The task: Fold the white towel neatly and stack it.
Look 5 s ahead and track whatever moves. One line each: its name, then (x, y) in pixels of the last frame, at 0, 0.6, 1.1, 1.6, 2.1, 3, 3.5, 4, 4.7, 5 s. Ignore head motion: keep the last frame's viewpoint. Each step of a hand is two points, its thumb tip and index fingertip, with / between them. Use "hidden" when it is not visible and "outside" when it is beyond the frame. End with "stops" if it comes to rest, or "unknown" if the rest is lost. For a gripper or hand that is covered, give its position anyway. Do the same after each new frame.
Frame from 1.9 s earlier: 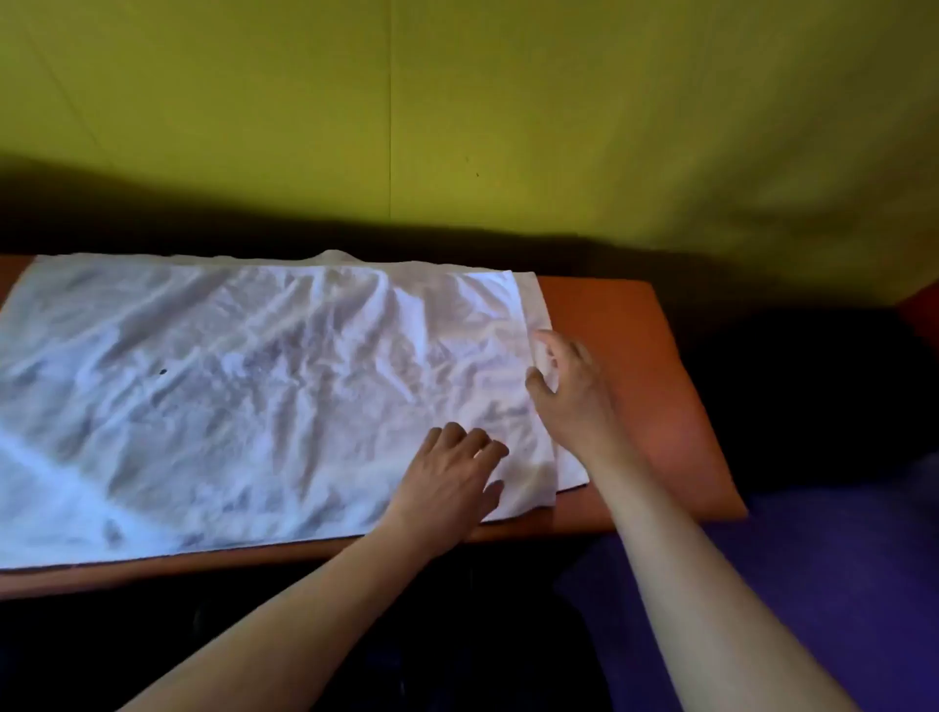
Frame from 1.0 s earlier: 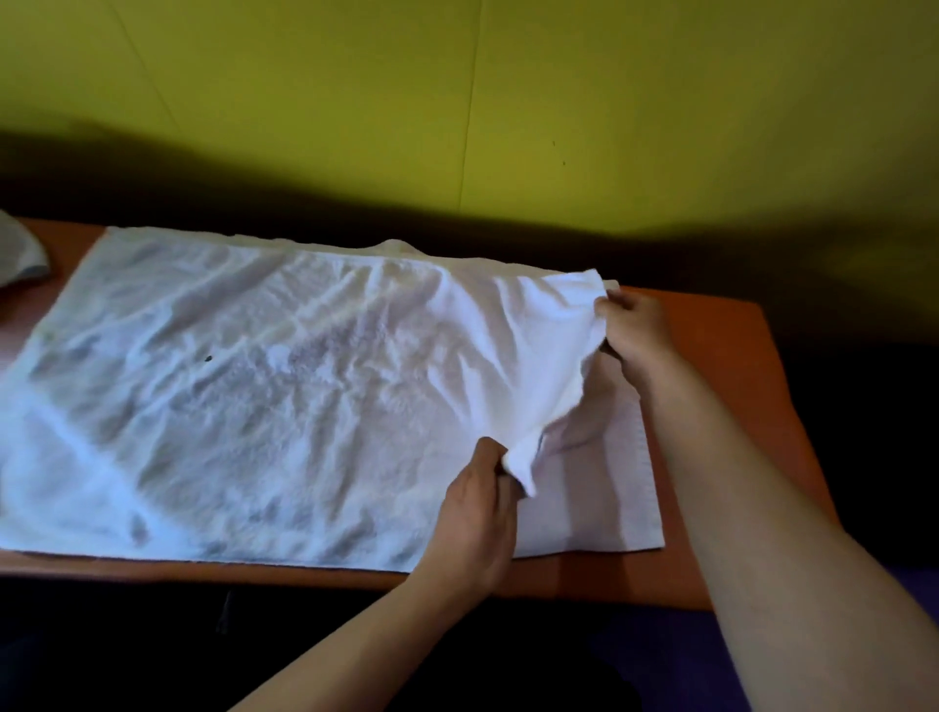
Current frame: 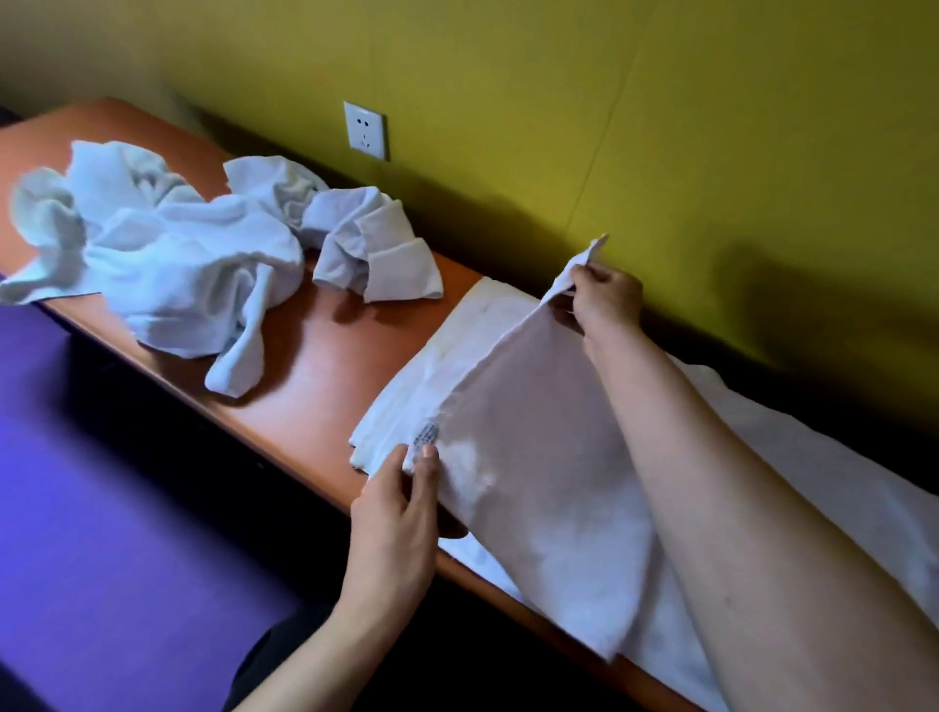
white towel: (536, 462) (515, 452) (530, 457) (538, 513) (568, 445) (579, 407) (560, 401) (500, 357) (502, 374) (533, 390)
left hand: (428, 446)/(430, 485) (383, 475)/(367, 478) (389, 469)/(373, 492) (351, 546)/(342, 514) (435, 403)/(438, 376) (502, 407)/(503, 380) (475, 433)/(478, 399) (413, 387)/(416, 389) (457, 379)/(441, 374) (486, 406)/(487, 351)
right hand: (577, 276)/(563, 273) (580, 421)/(579, 406) (595, 622)/(608, 642) (639, 697)/(648, 679) (700, 496)/(709, 490) (682, 442)/(692, 464) (642, 446)/(644, 458) (450, 390)/(459, 379) (534, 380)/(532, 407) (568, 396)/(568, 406)

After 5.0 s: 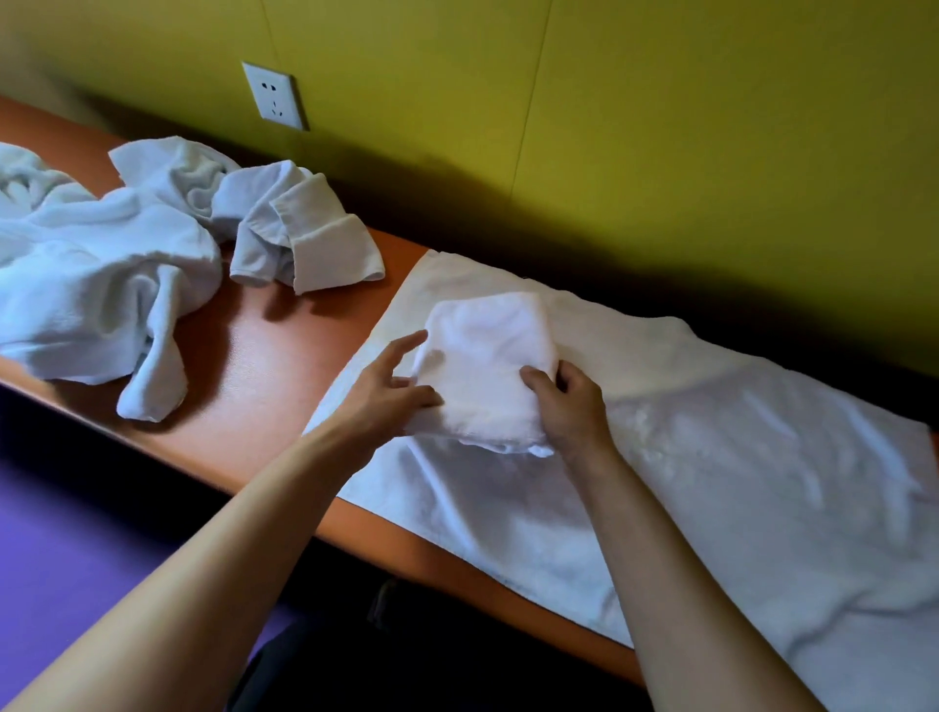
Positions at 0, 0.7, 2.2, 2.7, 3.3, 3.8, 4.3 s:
white towel: (484, 370) (805, 538) outside stops
white towel: (646, 455) (646, 455) (646, 455) (629, 467) (618, 477) (631, 478) (601, 479)
left hand: (436, 395)/(431, 333) (768, 570)/(806, 528) outside outside/(935, 707) outside outside (745, 589)/(753, 604)
right hand: (526, 370)/(528, 381) (886, 565)/(906, 534) outside outside (925, 508)/(928, 524) outside (867, 357)/(871, 327)

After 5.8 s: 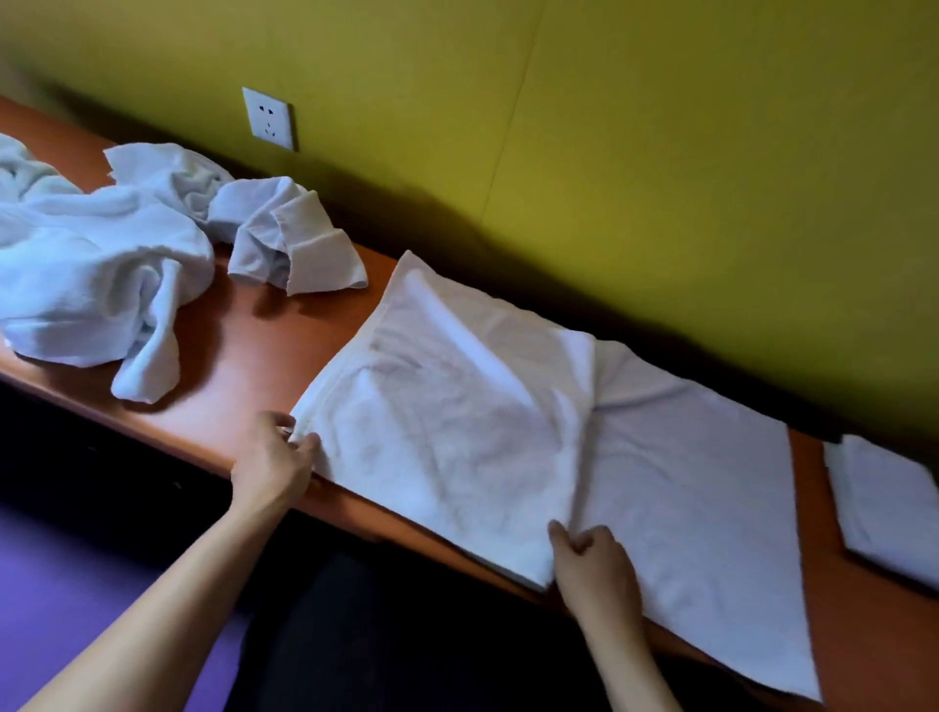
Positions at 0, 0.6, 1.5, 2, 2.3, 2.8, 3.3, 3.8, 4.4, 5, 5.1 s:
white towel: (458, 418) (464, 482) (461, 466) (471, 408) (465, 382) (468, 389) (455, 384) (385, 333) (370, 365) (400, 346) (424, 346)
left hand: (313, 435)/(295, 429) (278, 526)/(262, 527) (282, 506)/(287, 509) (346, 314)/(336, 330) (361, 288)/(347, 297) (419, 417)/(419, 383) (374, 418)/(364, 388) (299, 396)/(301, 379) (324, 389)/(305, 379) (357, 371)/(344, 371) (378, 374)/(359, 363)
right hand: (552, 528)/(571, 552) (597, 592)/(598, 586) (612, 522)/(616, 517) (612, 372)/(605, 377) (581, 337)/(580, 348) (573, 400)/(585, 418) (549, 380)/(555, 386) (336, 348)/(352, 348) (415, 366)/(443, 370) (434, 351)/(444, 344) (460, 352)/(469, 344)

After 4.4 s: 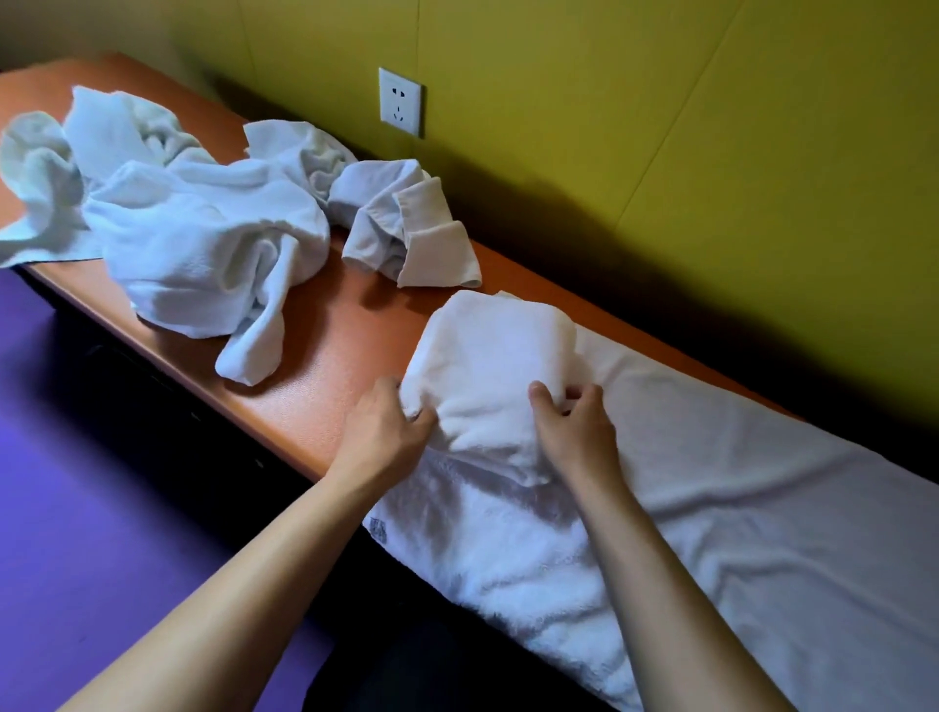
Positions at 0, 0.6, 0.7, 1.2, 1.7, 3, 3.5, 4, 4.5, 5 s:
white towel: (487, 379) (522, 360) (549, 362) (827, 561) outside outside stops
white towel: (675, 521) (675, 521) (675, 521) (675, 521) (675, 521) (682, 540) (627, 524) (753, 569) (810, 602) (729, 573)
left hand: (429, 399)/(409, 383) (480, 386)/(456, 381) (505, 394)/(476, 374) (867, 664)/(821, 542) outside outside outside outside outside (768, 605)/(801, 628)
right hand: (537, 386)/(565, 395) (569, 373)/(578, 365) (607, 380)/(615, 370) outside outside outside outside outside outside (894, 337)/(866, 339)

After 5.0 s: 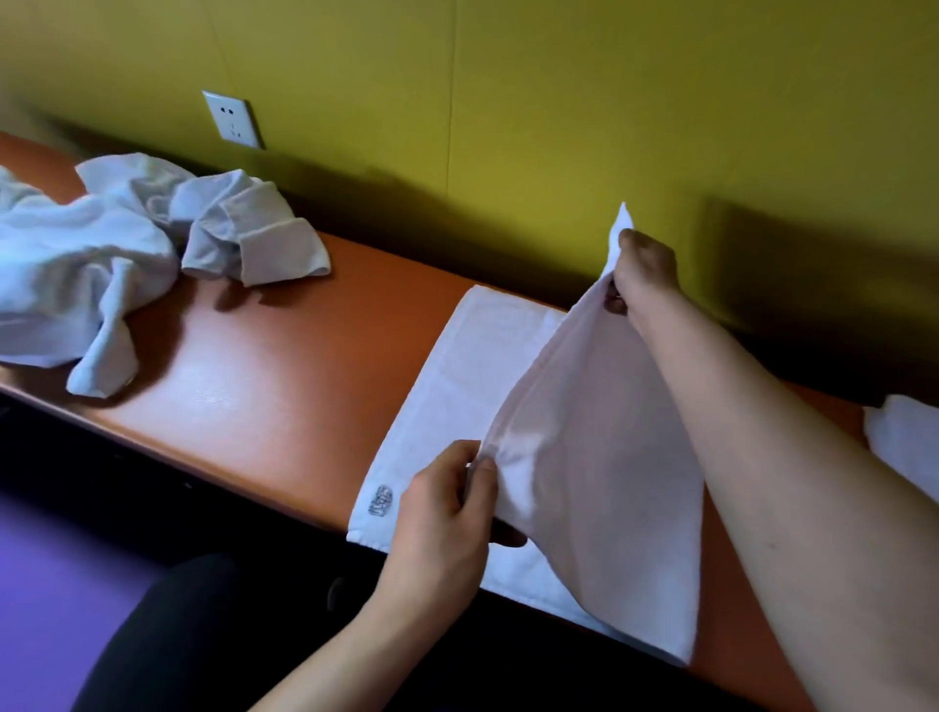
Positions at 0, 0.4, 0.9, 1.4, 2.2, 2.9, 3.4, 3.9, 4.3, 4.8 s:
white towel: (572, 470) (547, 462) (535, 430) (535, 428) (529, 478) (531, 450) (533, 456) (521, 460) (537, 470) (542, 459)
left hand: (483, 457)/(509, 468) (369, 487)/(380, 490) (365, 519)/(340, 521) (365, 526)/(345, 505) (353, 521)/(353, 527) (422, 328)/(420, 338) (475, 406)/(473, 374) (530, 502)/(515, 477) (524, 537)/(518, 492) (461, 623)/(488, 580)
right hand: (627, 241)/(609, 248) (493, 250)/(488, 270) (619, 498)/(644, 489) (681, 610)/(686, 617) (769, 650)/(772, 638) (712, 369)/(713, 420) (642, 397)/(643, 384) (615, 507)/(619, 478) (563, 603)/(601, 556) (601, 652)/(598, 594)

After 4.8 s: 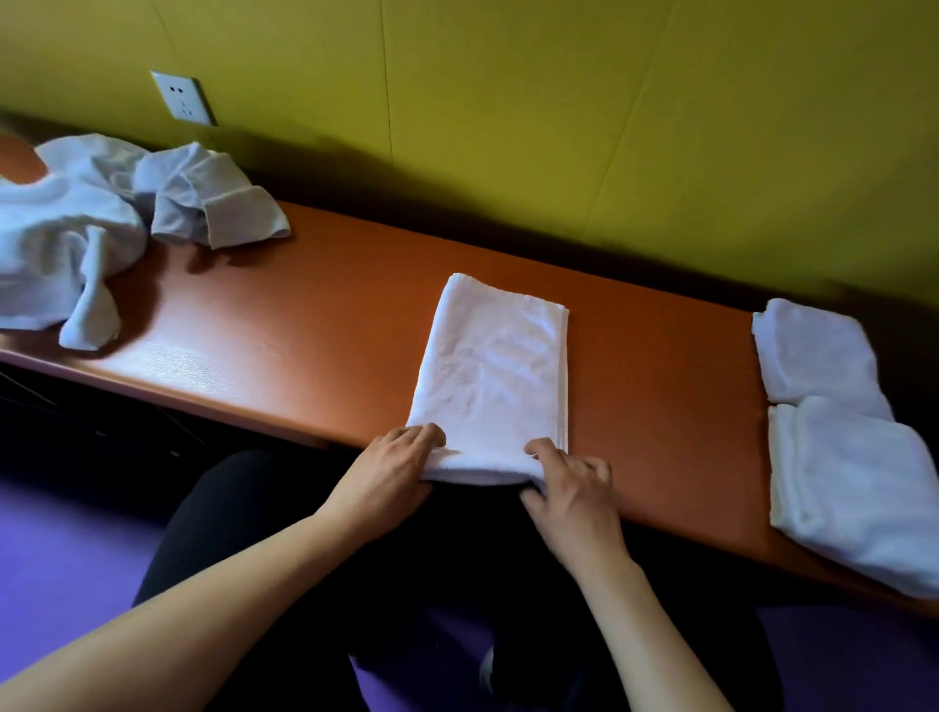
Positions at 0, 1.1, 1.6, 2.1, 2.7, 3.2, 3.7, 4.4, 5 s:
white towel: (494, 385) (492, 403) (500, 398) (630, 371) (680, 320) (681, 319) (651, 349) (734, 368) (883, 481)
left hand: (420, 482)/(440, 451) (440, 374)/(443, 334) (465, 423)/(470, 389) (579, 404)/(585, 385) (637, 346)/(647, 316) (623, 356)/(641, 319) (644, 392)/(632, 383) (707, 378)/(662, 339) (847, 520)/(851, 487)
right hand: (532, 496)/(528, 455) (545, 382)/(563, 382) (508, 456)/(508, 417) (640, 413)/(648, 388) (687, 357)/(702, 335) (681, 362)/(698, 335) (707, 357)/(711, 386) (797, 370)/(802, 350) outside

